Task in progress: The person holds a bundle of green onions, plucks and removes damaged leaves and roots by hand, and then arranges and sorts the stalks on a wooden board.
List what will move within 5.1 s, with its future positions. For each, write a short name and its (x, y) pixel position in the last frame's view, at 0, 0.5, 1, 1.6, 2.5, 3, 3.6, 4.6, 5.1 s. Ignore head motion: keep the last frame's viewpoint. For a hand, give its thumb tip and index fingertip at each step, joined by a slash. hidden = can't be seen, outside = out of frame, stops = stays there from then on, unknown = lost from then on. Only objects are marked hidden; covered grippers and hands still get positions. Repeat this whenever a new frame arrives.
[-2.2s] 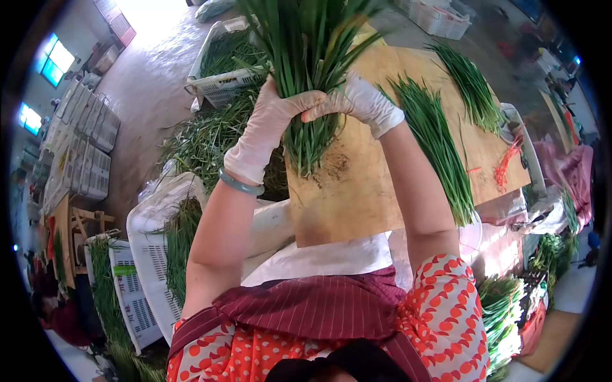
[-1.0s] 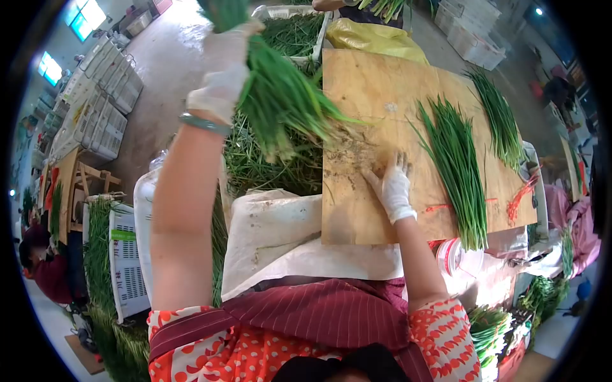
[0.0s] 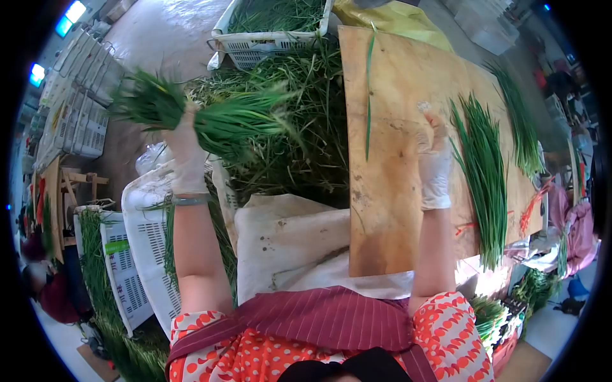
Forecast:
bundle of green onions: (210, 117) (184, 87) (165, 143) (117, 192) (102, 229) (108, 247) (113, 246) (120, 241) (125, 236)
left hand: (196, 103)/(194, 104) (109, 91)/(122, 82) (67, 164)/(72, 151) (25, 225)/(21, 204) (36, 277)/(30, 262) (41, 285)/(34, 271) (40, 288)/(36, 275) (46, 285)/(41, 276) (47, 269)/(42, 260)
right hand: (411, 126)/(416, 114) (336, 82)/(327, 91) (283, 114)/(259, 94) (208, 148)/(217, 101) (343, 70)/(345, 71) (146, 112)/(151, 88) (205, 177)/(180, 142) (263, 131)/(262, 109) (227, 143)/(216, 147)

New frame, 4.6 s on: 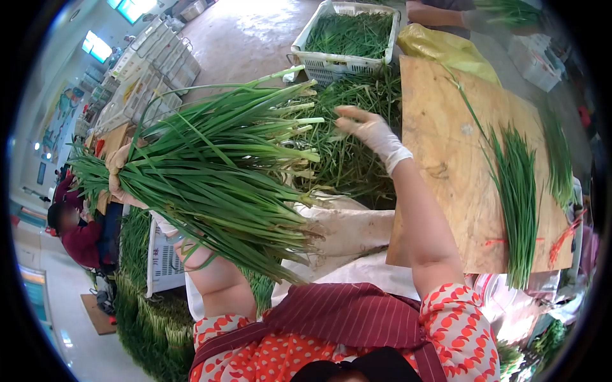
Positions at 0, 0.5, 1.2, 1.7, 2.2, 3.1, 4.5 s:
left hand: (114, 180)/(112, 173) (123, 168)/(121, 161) (119, 176)/(119, 159) (125, 177)/(123, 168) (119, 179)/(120, 173) (124, 173)/(122, 168) (120, 186)/(116, 179)
right hand: (338, 123)/(337, 110) (315, 118)/(306, 122) (301, 134)/(289, 131) (294, 153)/(290, 160) (339, 126)/(335, 112) (292, 113)/(287, 114) (319, 117)/(298, 112)

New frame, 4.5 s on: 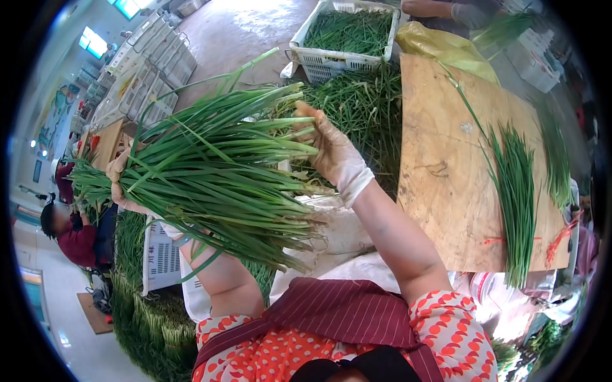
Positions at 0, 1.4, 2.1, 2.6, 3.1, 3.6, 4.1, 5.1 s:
bundle of green onions: (203, 174) (196, 171) (187, 182) (192, 181) (185, 186) (190, 185) stops
left hand: (115, 184)/(111, 176) (117, 173)/(117, 165) (106, 203)/(102, 188) (112, 199)/(108, 186) (103, 209)/(98, 195) (102, 205)/(99, 189) (102, 197)/(100, 190) (104, 200)/(103, 189)
right hand: (322, 113)/(299, 107) (288, 95)/(285, 94) (349, 84)/(348, 77) (290, 93)/(283, 105) (349, 111)/(348, 117) (286, 128)/(279, 113) (309, 111)/(313, 91) (302, 118)/(302, 80)

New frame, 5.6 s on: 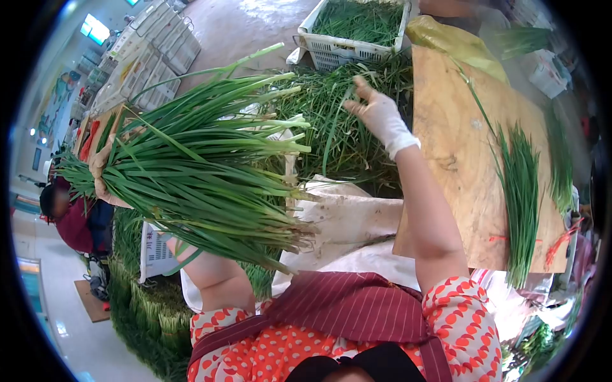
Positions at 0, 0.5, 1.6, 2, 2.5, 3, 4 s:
bundle of green onions: (189, 170) (204, 157) (205, 152) (214, 143) (214, 138) (220, 137) (216, 141)
left hand: (96, 179)/(98, 172) (111, 163)/(112, 149) (115, 149)/(123, 126) (124, 136)/(129, 127) (129, 128)/(131, 121) (136, 127)/(139, 117) (131, 130)/(133, 122)
right hand: (346, 101)/(353, 86) (274, 119)/(282, 116) (387, 107)/(380, 108) (325, 112)/(318, 110) (297, 136)/(301, 135) (352, 98)/(341, 102) (343, 139)/(344, 130)

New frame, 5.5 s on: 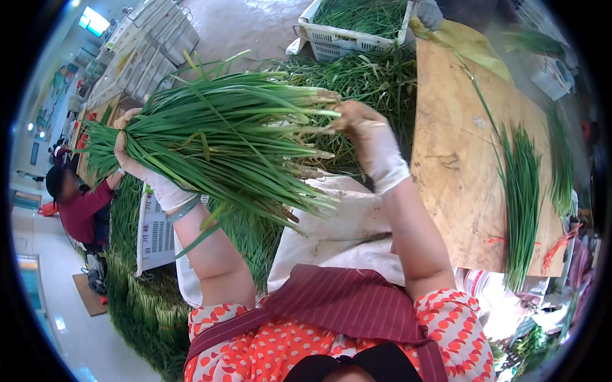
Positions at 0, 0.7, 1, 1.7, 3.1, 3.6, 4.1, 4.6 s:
bundle of green onions: (212, 138) (216, 135) (209, 140) (217, 141) (214, 137) (218, 130) (224, 105) (240, 82)
left hand: (122, 137)/(122, 122) (125, 133)/(125, 122) (119, 146)/(117, 134) (125, 135)/(125, 125) (125, 132)/(127, 118) (133, 118)/(137, 108) (147, 84)/(153, 78) (173, 45)/(179, 46)
right hand: (341, 109)/(332, 112) (302, 126)/(304, 112) (384, 111)/(384, 104) (325, 114)/(318, 114) (361, 109)/(358, 99) (368, 131)/(379, 105) (377, 106)/(367, 115) (300, 129)/(319, 73)

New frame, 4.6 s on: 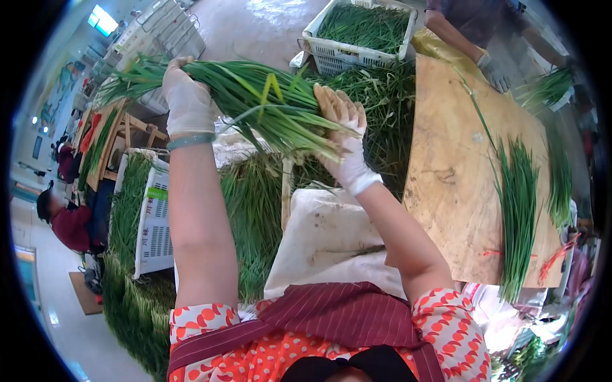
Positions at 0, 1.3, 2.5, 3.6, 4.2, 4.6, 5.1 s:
bundle of green onions: (244, 95) (250, 108) (250, 125) (238, 131) (245, 135) stops
left hand: (181, 56)/(187, 57) (180, 91)/(189, 82) (174, 124)/(178, 111) (159, 141)/(162, 131) (164, 142)/(167, 131) (165, 145)/(169, 134) (177, 143)/(168, 135)
right hand: (300, 144)/(319, 90) (331, 83)/(324, 78) (297, 123)/(291, 124) (457, 98)/(441, 103) (311, 123)/(309, 104) (383, 87)/(371, 87) (332, 130)/(329, 107)

